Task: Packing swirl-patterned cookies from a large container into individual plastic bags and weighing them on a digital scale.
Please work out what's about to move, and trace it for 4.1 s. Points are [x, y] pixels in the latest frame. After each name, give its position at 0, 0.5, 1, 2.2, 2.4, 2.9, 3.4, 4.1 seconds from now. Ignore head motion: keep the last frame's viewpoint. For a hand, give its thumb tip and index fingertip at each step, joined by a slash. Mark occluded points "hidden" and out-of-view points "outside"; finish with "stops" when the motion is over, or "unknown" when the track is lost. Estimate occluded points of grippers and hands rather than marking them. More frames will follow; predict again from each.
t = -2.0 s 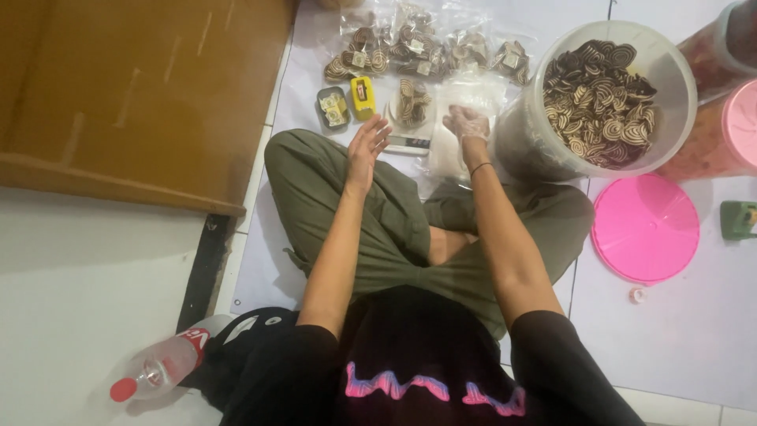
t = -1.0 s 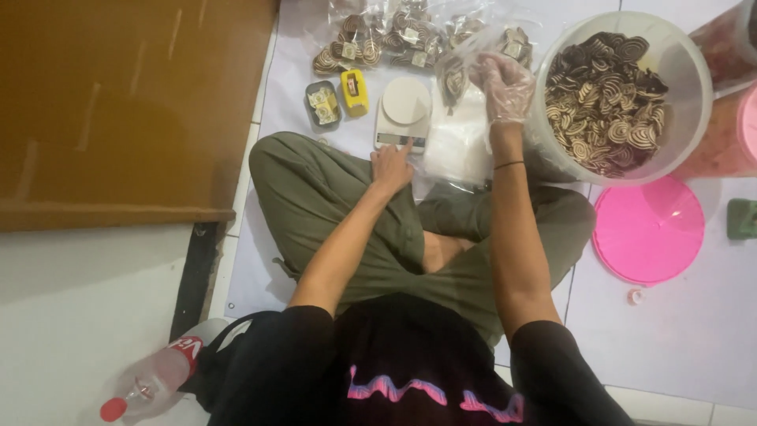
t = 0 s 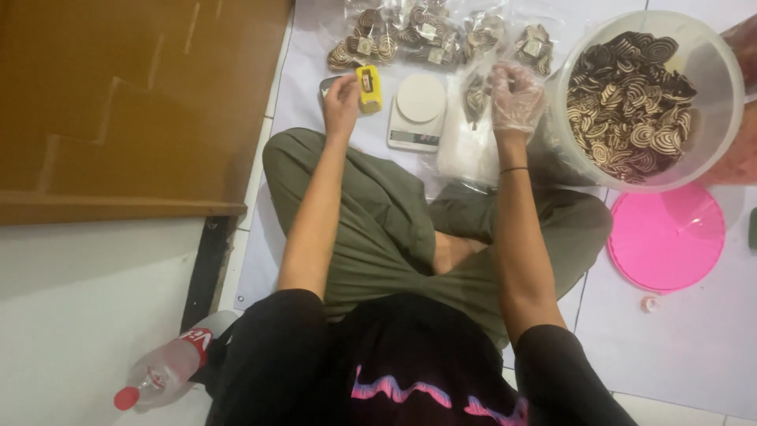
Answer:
clear plastic bag of swirl cookies: [477, 95] [464, 94] [415, 89] [414, 93] [414, 93] [414, 93] [423, 97] [423, 97]
left hand: [360, 86]/[361, 74] [366, 90]/[370, 79] [390, 131]/[410, 126] [438, 147]/[448, 133] [460, 182]/[475, 172] [438, 152]/[424, 120] [434, 141]/[426, 108] [430, 141]/[432, 110]
right hand: [496, 73]/[497, 63] [487, 70]/[488, 76] [450, 80]/[449, 86] [508, 92]/[510, 78] [505, 93]/[510, 76] [465, 105]/[474, 106] [456, 119]/[452, 103] [443, 116]/[437, 89]

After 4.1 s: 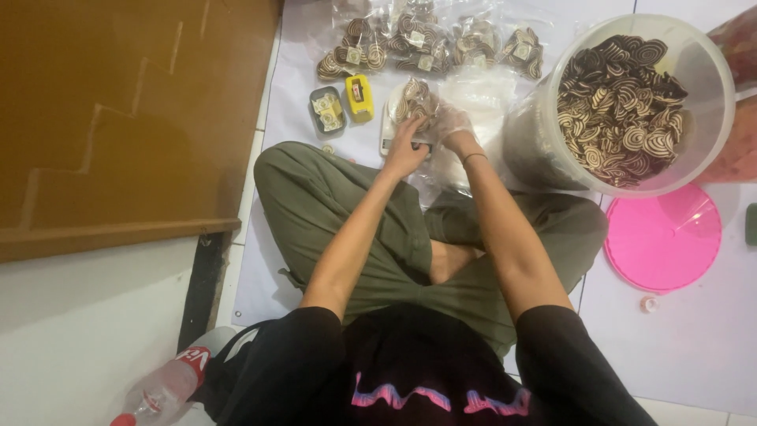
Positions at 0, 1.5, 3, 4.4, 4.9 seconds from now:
left hand: [425, 147]/[426, 116] [373, 103]/[365, 83] [532, 135]/[571, 110] [524, 137]/[568, 101] [378, 131]/[376, 108]
right hand: [436, 121]/[429, 94] [604, 104]/[595, 97] [573, 117]/[573, 117] [581, 112]/[583, 110] [484, 115]/[485, 110]

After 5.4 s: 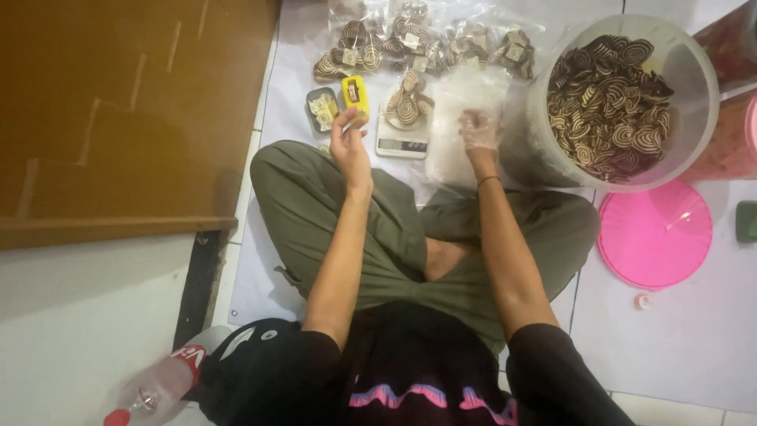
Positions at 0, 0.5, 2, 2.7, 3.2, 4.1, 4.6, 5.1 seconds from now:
left hand: [358, 132]/[354, 110] [359, 127]/[359, 107] [432, 159]/[443, 146] [430, 159]/[440, 146] [429, 160]/[439, 145] [372, 135]/[378, 120] stops
right hand: [464, 118]/[463, 116] [487, 141]/[486, 135] [561, 121]/[548, 102] [601, 115]/[598, 133] [582, 118]/[575, 108] [482, 129]/[483, 129] [473, 123]/[480, 118] [474, 127]/[478, 127]

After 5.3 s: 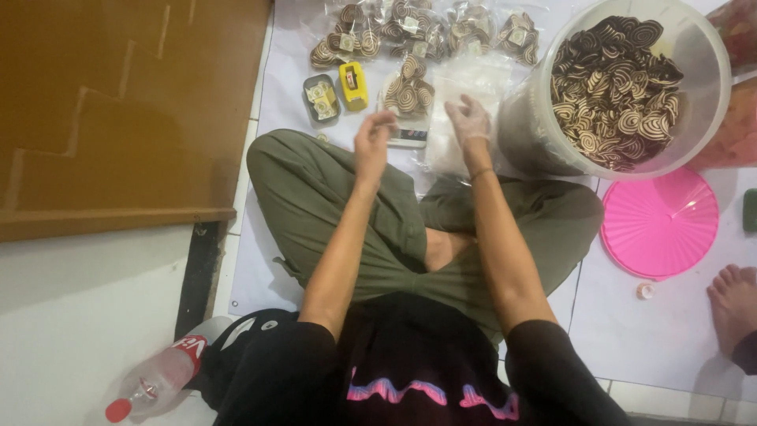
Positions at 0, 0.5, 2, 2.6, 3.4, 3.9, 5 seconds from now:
clear plastic bag of swirl cookies: [408, 88] [445, 83] [430, 99] [438, 105] [448, 141] stops
left hand: [385, 131]/[392, 114] [408, 130]/[412, 117] [331, 92]/[329, 78] [323, 80]/[324, 62] [437, 128]/[432, 110] [441, 140]/[440, 139] [472, 126]/[462, 132]
right hand: [447, 103]/[459, 99] [441, 56]/[439, 64] [448, 95]/[442, 92] [458, 96]/[452, 95] [455, 116]/[452, 124] [457, 136]/[452, 146] [474, 119]/[474, 113]

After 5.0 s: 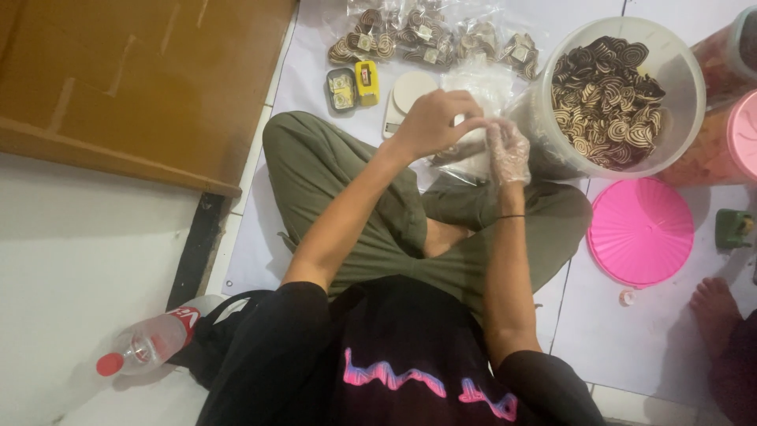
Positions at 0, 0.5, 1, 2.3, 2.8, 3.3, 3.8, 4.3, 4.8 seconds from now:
clear plastic bag of swirl cookies: [461, 144] [466, 142] [469, 147] [454, 162] [455, 163] [455, 167] [456, 168] [477, 160] [473, 151]
small paper label: hidden hidden [448, 133] [459, 159] [455, 166] hidden hidden hidden hidden
left hand: [488, 121]/[477, 128] [476, 100]/[470, 108] [437, 140]/[445, 130] [459, 168]/[451, 152] [457, 164]/[457, 155] [458, 170]/[453, 159] [461, 170]/[457, 165] [448, 161]/[446, 155] [464, 141]/[444, 103]
right hand: [486, 123]/[486, 120] [492, 133]/[468, 123] [480, 125]/[473, 131] [508, 144]/[466, 122] [494, 145]/[462, 123] [494, 143]/[458, 120] [489, 140]/[456, 123] [501, 140]/[484, 141] [508, 139]/[503, 136]

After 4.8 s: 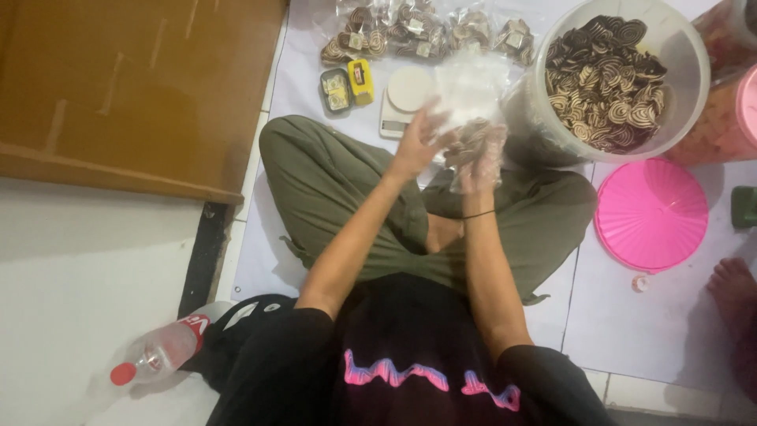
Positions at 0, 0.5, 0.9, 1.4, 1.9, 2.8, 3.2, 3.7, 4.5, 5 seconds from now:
clear plastic bag of swirl cookies: [466, 140] [443, 147] [446, 149] [440, 144] [452, 142] [445, 158] [451, 153] stops
left hand: [454, 130]/[432, 93] [439, 122]/[444, 120] [428, 115]/[422, 93] [439, 110]/[435, 96] [453, 152]/[448, 127] [439, 117]/[446, 118] [440, 117]/[446, 111] [441, 112]/[448, 110] [430, 119]/[441, 122] [426, 122]/[436, 122]
right hand: [501, 125]/[497, 123] [459, 135]/[479, 110] [467, 129]/[466, 127] [480, 127]/[470, 119] [508, 116]/[499, 110] [499, 115]/[488, 103] [488, 118]/[476, 110] [493, 121]/[491, 111] [491, 133]/[486, 124] [494, 134]/[489, 129]

